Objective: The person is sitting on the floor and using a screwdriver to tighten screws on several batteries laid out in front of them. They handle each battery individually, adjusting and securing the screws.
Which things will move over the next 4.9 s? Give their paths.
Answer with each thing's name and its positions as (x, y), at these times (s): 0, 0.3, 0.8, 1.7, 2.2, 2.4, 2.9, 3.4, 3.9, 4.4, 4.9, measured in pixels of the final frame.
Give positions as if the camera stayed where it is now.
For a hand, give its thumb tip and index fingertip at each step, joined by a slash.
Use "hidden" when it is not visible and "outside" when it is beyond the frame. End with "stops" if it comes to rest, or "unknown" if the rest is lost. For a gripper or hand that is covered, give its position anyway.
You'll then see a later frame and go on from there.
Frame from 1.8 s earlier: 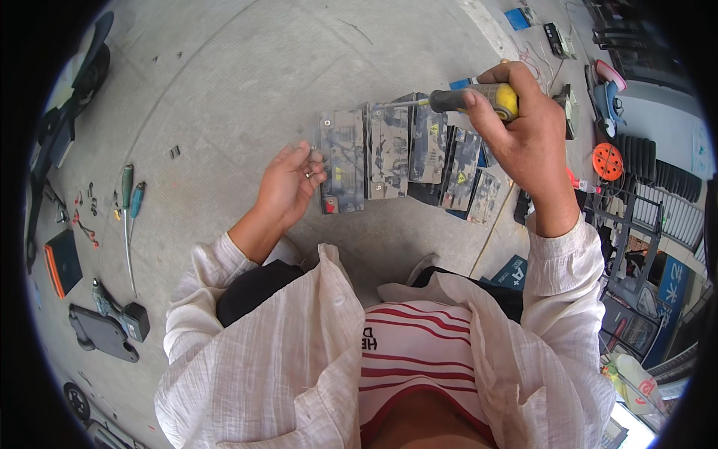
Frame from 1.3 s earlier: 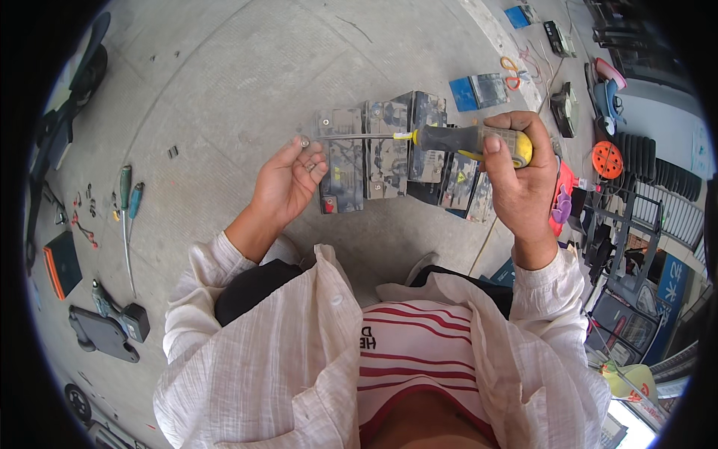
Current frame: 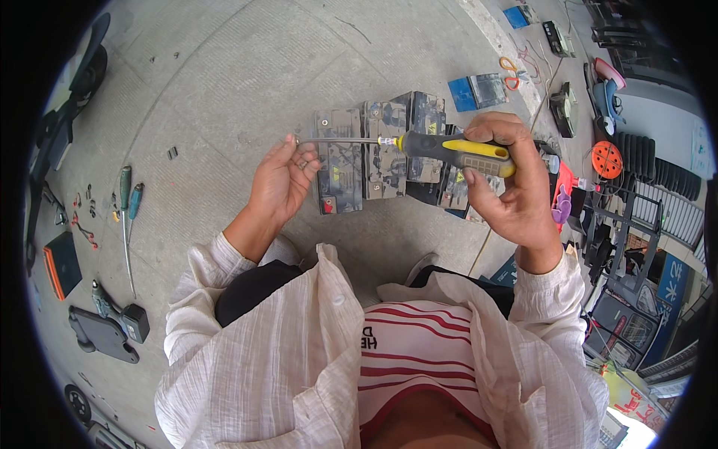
yellow and gray screwdriver: (415, 145) (413, 150) (418, 140) (368, 107) (343, 91) (355, 92) (355, 92) (364, 97) (356, 102) (367, 105) (358, 103)
small silver screw: (297, 140) (297, 141) (300, 143) (324, 122) (324, 123) (325, 123) (325, 123) (326, 122) (324, 122) (324, 123) (296, 125)
left hand: (288, 135)/(298, 141) (290, 136)/(299, 143) (292, 135)/(301, 143) (317, 134)/(325, 122) (325, 137)/(325, 122) stops
right hand: (468, 174)/(473, 137) (476, 183)/(464, 156) (464, 169)/(470, 125) (419, 125)/(390, 101) (352, 103)/(351, 52) (372, 96)/(362, 48) (359, 102)/(370, 49) (386, 104)/(389, 61) (363, 122)/(380, 66) (390, 117)/(393, 72) (368, 120)/(381, 70)

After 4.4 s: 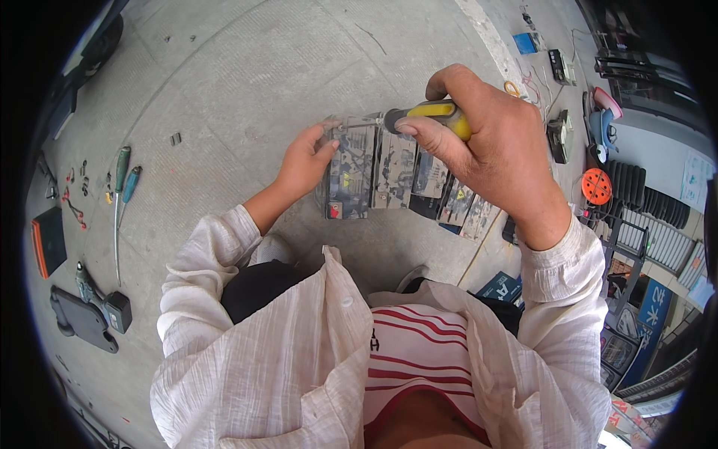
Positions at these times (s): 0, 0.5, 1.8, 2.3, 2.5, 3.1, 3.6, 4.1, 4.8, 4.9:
yellow and gray screwdriver: (404, 119) (402, 117) (413, 89) (415, 92) (398, 107) (394, 117) (404, 111) (406, 116) (400, 114) (399, 115)
small silver screw: (338, 128) (338, 128) (356, 110) (349, 111) (342, 124) (334, 134) (338, 129) stops
small silver screw: hidden hidden hidden hidden hidden hidden (288, 159) (292, 160) (305, 160) (305, 162)
left hand: (336, 145)/(339, 126) (336, 145)/(339, 124) (338, 224)/(317, 160) (334, 220)/(318, 155) (332, 225)/(316, 161) (287, 170)/(296, 169) (297, 157)/(306, 157) stops
right hand: (424, 134)/(433, 92) (409, 134)/(428, 90) (442, 102)/(426, 53) (439, 110)/(440, 62) (408, 132)/(432, 84) (405, 136)/(436, 90) (421, 117)/(454, 88) (414, 134)/(451, 95) (401, 134)/(442, 93) (406, 131)/(447, 94)

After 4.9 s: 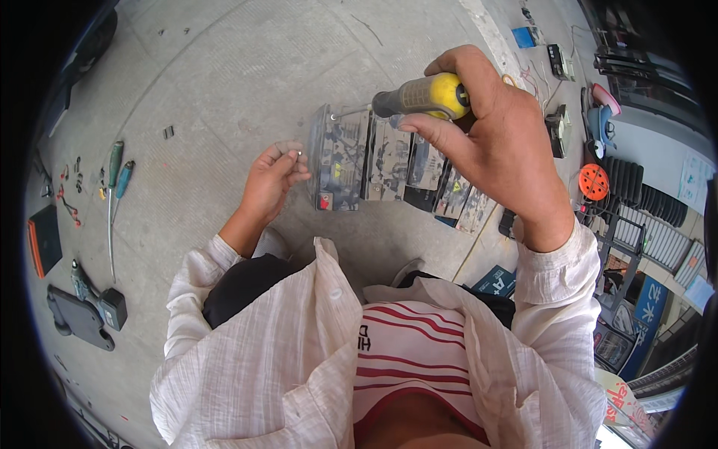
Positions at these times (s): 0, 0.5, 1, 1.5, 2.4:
right hand: (402, 118)/(445, 81) (415, 109)/(457, 75) (396, 120)/(445, 88) (410, 114)/(453, 85) (395, 121)/(439, 80)

